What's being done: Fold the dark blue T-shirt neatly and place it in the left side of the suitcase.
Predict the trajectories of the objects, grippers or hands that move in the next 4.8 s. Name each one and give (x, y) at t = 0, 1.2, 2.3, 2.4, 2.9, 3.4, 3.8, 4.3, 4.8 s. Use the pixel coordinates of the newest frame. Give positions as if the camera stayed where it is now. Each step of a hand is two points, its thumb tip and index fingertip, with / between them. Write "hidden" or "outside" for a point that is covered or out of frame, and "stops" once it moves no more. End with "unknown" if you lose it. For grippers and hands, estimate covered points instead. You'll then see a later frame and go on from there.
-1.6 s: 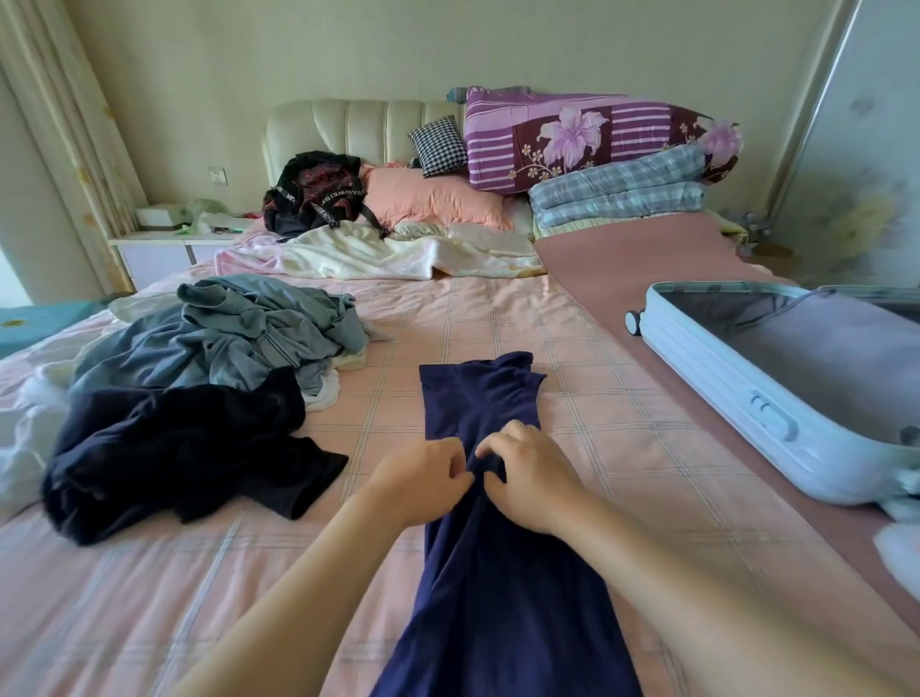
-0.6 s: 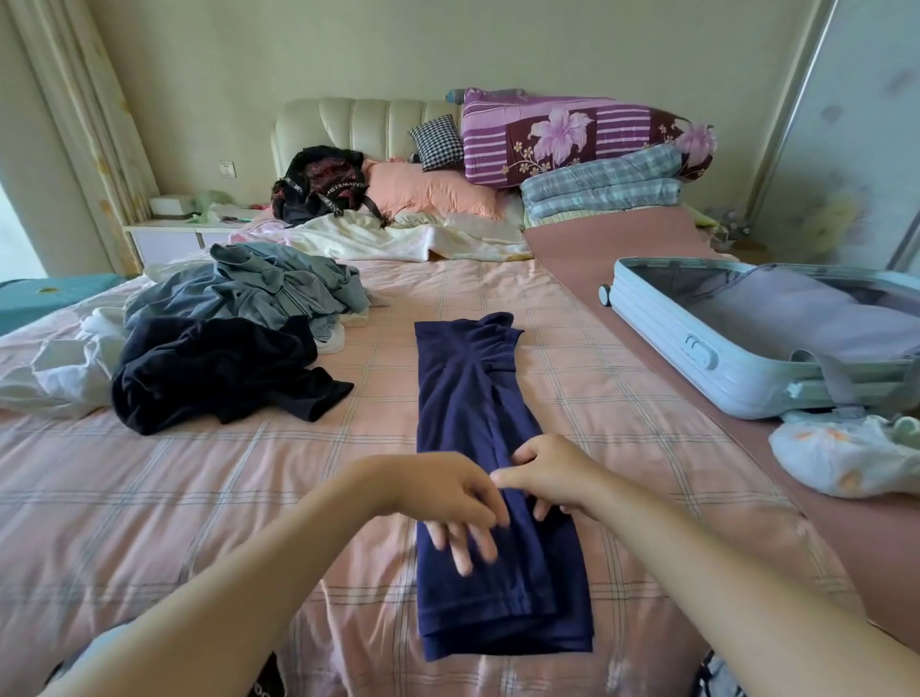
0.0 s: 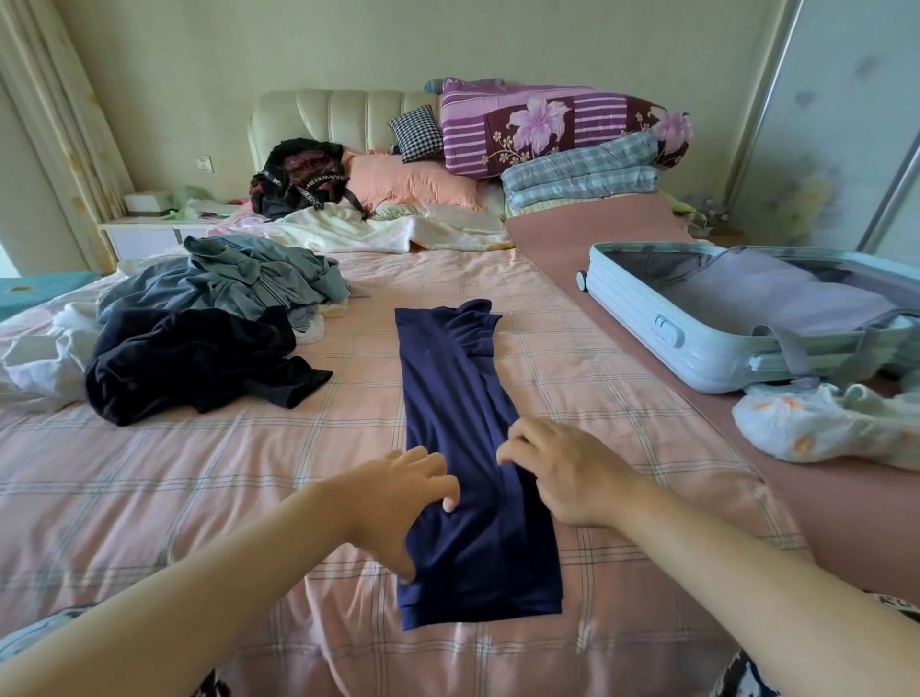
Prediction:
dark blue T-shirt: (474, 453) (458, 391) (460, 394) (463, 391) (456, 381) (459, 391) stops
left hand: (417, 572)/(451, 504) (436, 394)/(425, 387) (414, 391)/(416, 400) (412, 367)/(418, 356) (459, 462)/(452, 387) (414, 407)/(397, 415) (416, 373)/(421, 332) (441, 437)/(456, 385) (416, 367)/(409, 367)
right hand: (543, 474)/(501, 452) (509, 411)/(495, 380) (514, 401)/(527, 412) (513, 395)/(526, 406) (479, 423)/(469, 380) (506, 400)/(517, 407) (497, 384)/(494, 347) (480, 438)/(461, 385) (492, 364)/(501, 361)

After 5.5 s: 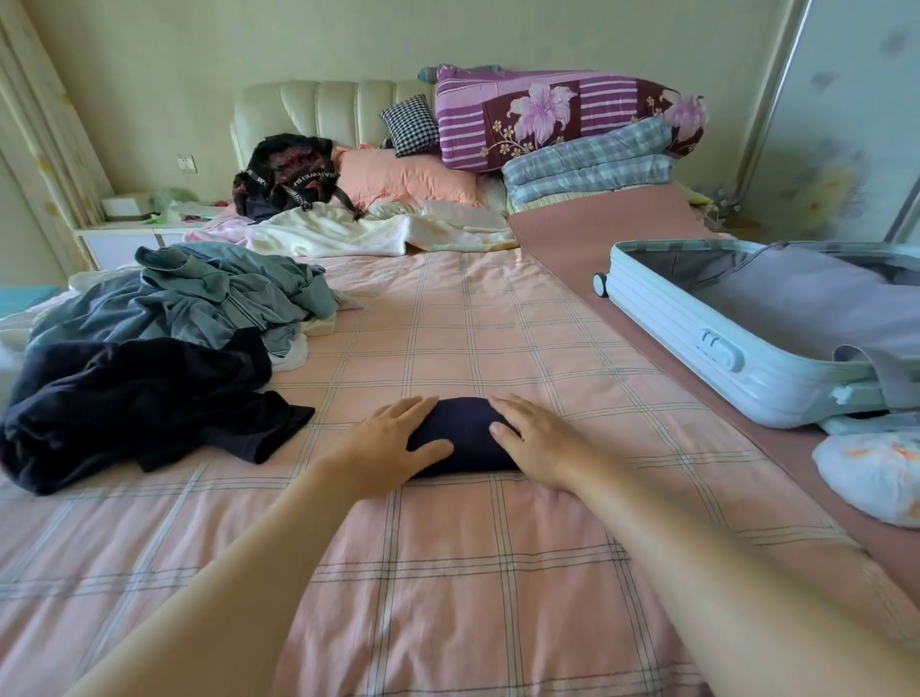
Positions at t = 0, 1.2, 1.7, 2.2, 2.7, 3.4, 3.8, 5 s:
dark blue T-shirt: (464, 435) (453, 448) (592, 268) (717, 226) (662, 302) (643, 294) stops
grey fabric suitcase divider flap: (827, 299) (827, 299) (827, 299) (827, 299) (827, 299) (836, 313) (828, 314) (910, 274)
left hand: (451, 443)/(435, 390) (440, 409)/(399, 364) (586, 217)/(559, 187) (663, 227)/(661, 208) (656, 257)/(666, 252) (730, 305)/(749, 302) (748, 318)/(762, 311) (648, 277)/(654, 262)
right hand: (492, 424)/(493, 391) (466, 432)/(492, 379) (612, 248)/(600, 244) (737, 212)/(727, 207) (670, 288)/(650, 276) (756, 353)/(765, 316) (800, 341)/(802, 324) (664, 287)/(659, 279)

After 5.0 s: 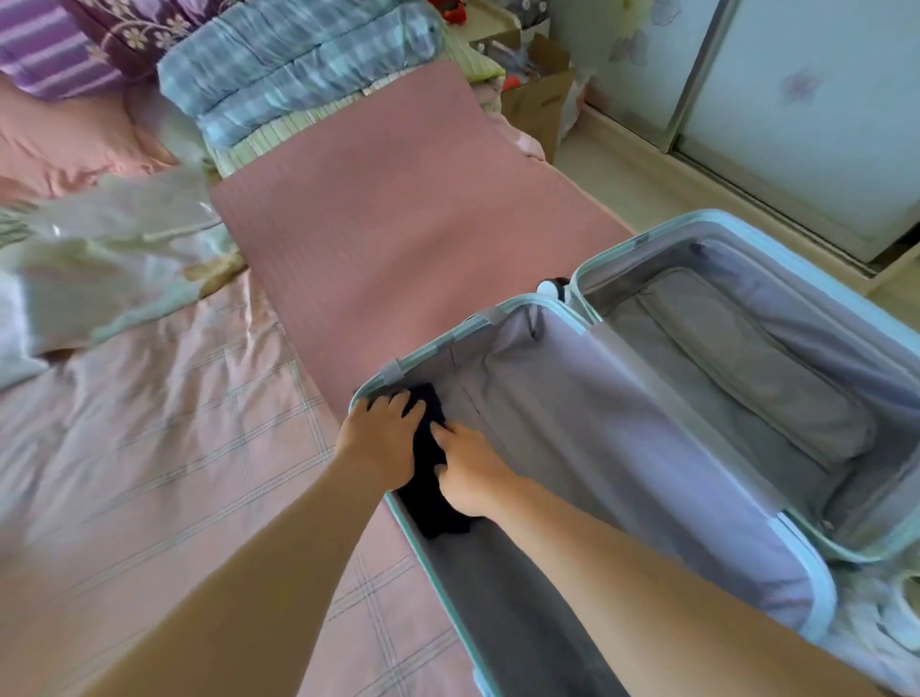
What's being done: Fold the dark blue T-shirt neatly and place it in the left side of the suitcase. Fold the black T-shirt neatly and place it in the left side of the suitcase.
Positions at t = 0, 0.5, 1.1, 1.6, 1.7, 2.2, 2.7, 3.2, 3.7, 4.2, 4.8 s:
left hand: (416, 447)/(423, 390) (273, 547)/(275, 506) outside outside outside outside outside outside outside outside outside
right hand: (441, 459)/(436, 415) (305, 512)/(299, 468) outside outside outside outside outside outside outside outside outside

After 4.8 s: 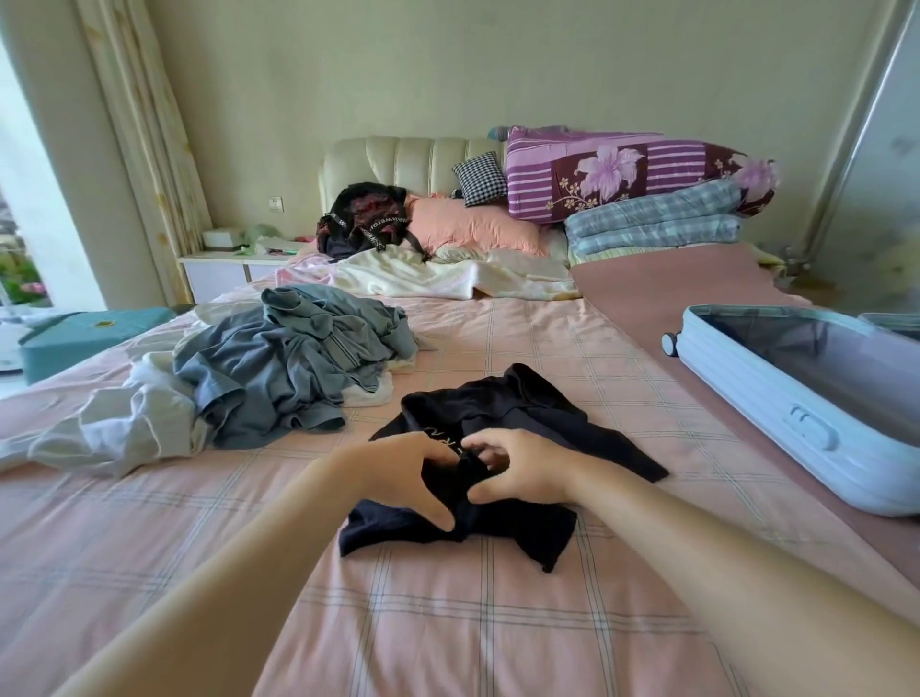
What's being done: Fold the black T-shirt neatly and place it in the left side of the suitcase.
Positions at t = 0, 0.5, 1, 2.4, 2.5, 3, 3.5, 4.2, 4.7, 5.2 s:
black Superman T-shirt: (489, 446) (474, 459) (482, 453) (552, 481) (574, 471) (586, 500) (591, 502) (561, 436) (615, 532) (587, 557)
left hand: (448, 518)/(463, 475) (309, 438)/(311, 397) (406, 480)/(444, 482) (487, 368)/(521, 340) (523, 375)/(541, 329) (583, 465)/(567, 463) (551, 558)/(563, 554) (512, 465)/(537, 446) (556, 585)/(593, 606) (455, 431)/(465, 423)
right hand: (467, 496)/(459, 443) (510, 547)/(479, 491) (566, 485)/(533, 492) (597, 397)/(571, 359) (630, 398)/(615, 363) (627, 439)/(624, 417) (667, 505)/(639, 500) (588, 469)/(580, 452) (647, 529)/(673, 545) (580, 455)/(560, 458)

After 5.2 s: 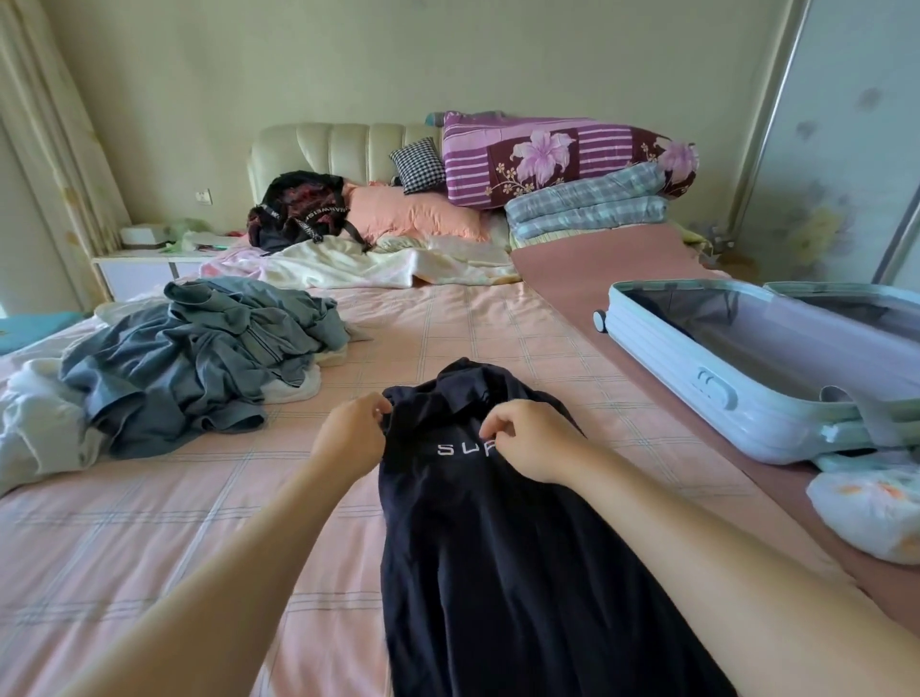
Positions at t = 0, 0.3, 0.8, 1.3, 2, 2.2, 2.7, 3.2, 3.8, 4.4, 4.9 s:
black Superman T-shirt: (503, 532) (482, 503) (465, 471) (470, 457) (466, 461) (474, 457) (465, 451) (470, 457) (457, 434) (450, 424) (443, 438)
left hand: (376, 419)/(388, 410) (373, 432)/(366, 422) (315, 390)/(317, 373) (353, 362)/(351, 362) (412, 393)/(417, 361) (416, 362)/(421, 358) (408, 355)/(414, 352) (407, 353)/(407, 351) (445, 349)/(449, 328) (434, 309)/(438, 327) (392, 358)/(385, 335)
right hand: (499, 433)/(480, 437) (450, 385)/(428, 387) (417, 391)/(402, 384) (439, 358)/(433, 360) (518, 337)/(524, 338) (560, 347)/(559, 329) (523, 332)/(518, 332) (517, 358)/(517, 357) (530, 338)/(549, 347) (456, 321)/(452, 321) (471, 357)/(475, 352)

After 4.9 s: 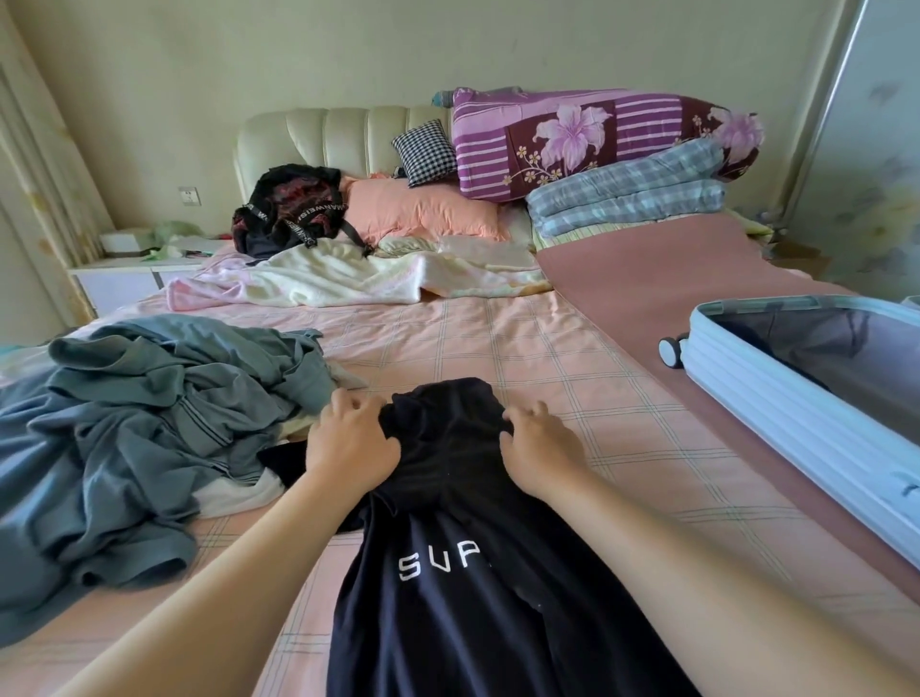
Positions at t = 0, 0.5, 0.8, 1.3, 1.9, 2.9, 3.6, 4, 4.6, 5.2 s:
black Superman T-shirt: (467, 560) (471, 556) (461, 557) (476, 549) (502, 575) outside outside outside outside (576, 611)
left hand: (389, 439)/(380, 399) (443, 451)/(434, 414) (368, 441)/(361, 428) (448, 329)/(454, 337) (387, 494)/(347, 481) outside outside unknown
right hand: (505, 428)/(509, 415) (516, 436)/(535, 440) (467, 453)/(470, 431) (517, 401)/(506, 393) (544, 516)/(519, 492) outside outside outside (758, 599)/(696, 598) (699, 451)/(707, 462)

